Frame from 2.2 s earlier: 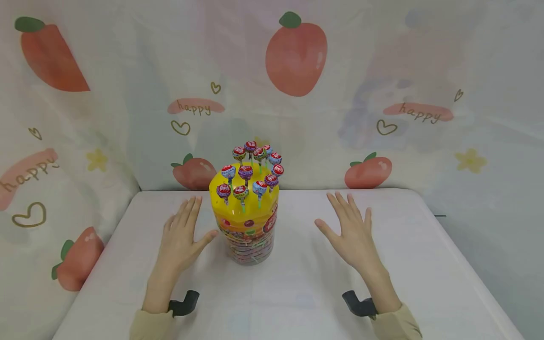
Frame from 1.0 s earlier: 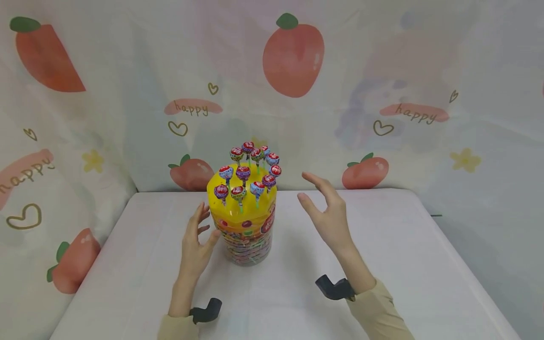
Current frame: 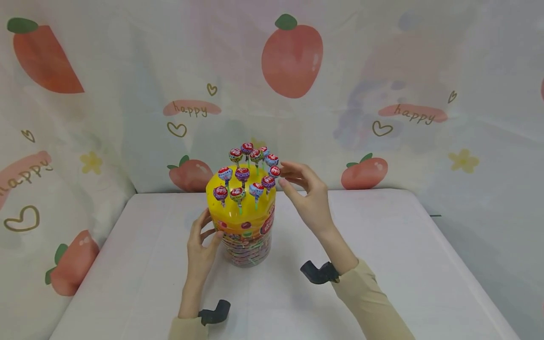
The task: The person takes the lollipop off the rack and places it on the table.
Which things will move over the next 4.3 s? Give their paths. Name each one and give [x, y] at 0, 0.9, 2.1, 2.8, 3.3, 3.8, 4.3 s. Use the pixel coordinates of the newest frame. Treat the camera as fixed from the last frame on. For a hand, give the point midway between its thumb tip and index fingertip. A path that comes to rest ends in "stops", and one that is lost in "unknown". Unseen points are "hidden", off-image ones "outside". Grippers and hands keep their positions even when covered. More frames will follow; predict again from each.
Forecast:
lavender-wrapped lollipop: [275, 173] [274, 172] [291, 176] [294, 193] [293, 205] [292, 212] [290, 219]
right hand: [290, 173] [284, 171] [302, 173] [304, 190] [304, 201] [303, 208] [302, 215]

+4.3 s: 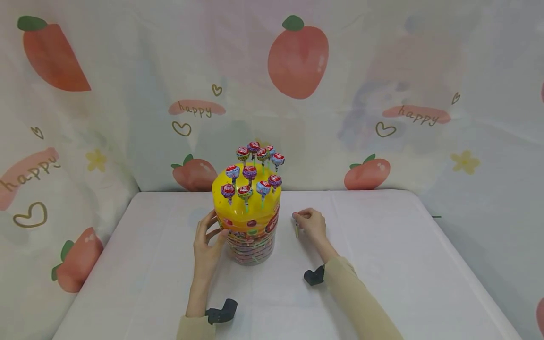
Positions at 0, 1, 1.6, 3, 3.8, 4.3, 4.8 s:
purple-wrapped lollipop: [275, 182] [275, 182] [275, 182] [275, 182] [275, 182] [275, 179] [283, 176]
right hand: [306, 214] [306, 217] [309, 210] [297, 181] [284, 180] [284, 179] [292, 176]

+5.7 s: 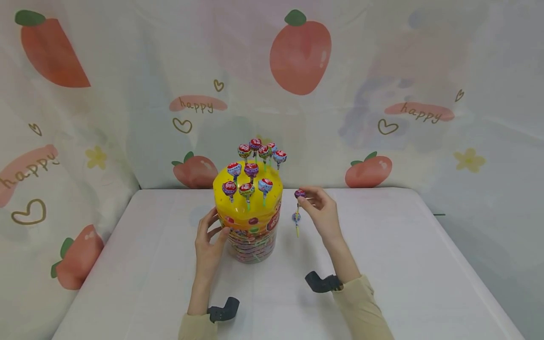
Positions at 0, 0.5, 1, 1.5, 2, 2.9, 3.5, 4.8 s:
purple-wrapped lollipop: [300, 195] [304, 207] [306, 213] [305, 216] stops
right hand: [309, 193] [313, 203] [315, 209] [314, 211] [314, 215] [316, 207] [312, 191] [282, 186]

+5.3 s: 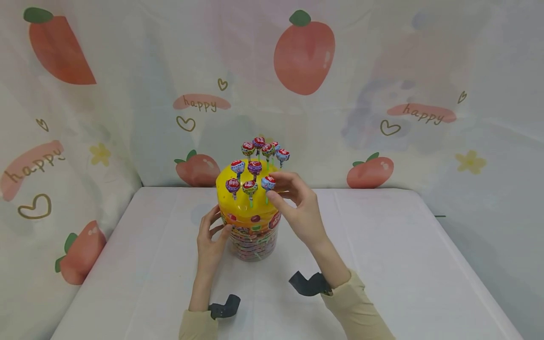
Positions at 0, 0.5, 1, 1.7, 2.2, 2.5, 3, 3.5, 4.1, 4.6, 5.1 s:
blue-wrapped lollipop: [269, 184] [268, 184] [268, 184] [267, 184] [269, 180] [273, 178] [293, 182] [304, 189] [309, 196] [313, 202] [316, 208]
right hand: [279, 186] [279, 184] [279, 185] [277, 185] [279, 180] [284, 178] [305, 181] [315, 187] [320, 193] [324, 199] [326, 205]

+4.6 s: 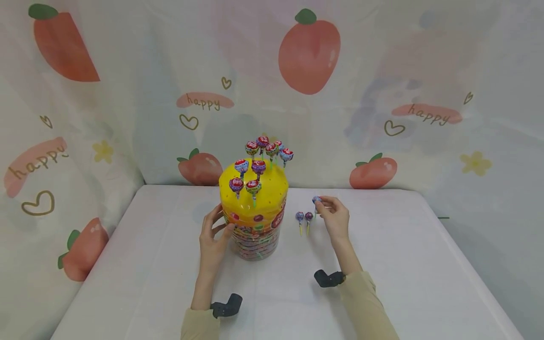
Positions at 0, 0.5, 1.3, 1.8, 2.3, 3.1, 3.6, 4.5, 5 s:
blue-wrapped lollipop: [316, 202] [318, 208] [316, 217] stops
right hand: [327, 199] [329, 205] [328, 214] [329, 215] [331, 213] [327, 196] [323, 187] [297, 195] [279, 193]

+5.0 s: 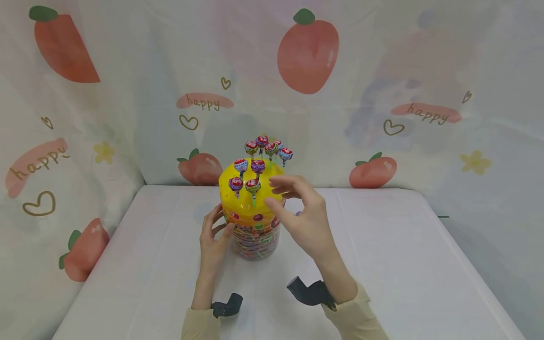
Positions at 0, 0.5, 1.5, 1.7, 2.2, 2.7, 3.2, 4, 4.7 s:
green-wrapped lollipop: [252, 188] [252, 188] [254, 188] [253, 187] [254, 185] [266, 186] [290, 195] [317, 204] [325, 211]
right hand: [278, 192] [266, 189] [264, 188] [264, 187] [265, 184] [277, 186] [300, 193] [326, 201] [335, 208]

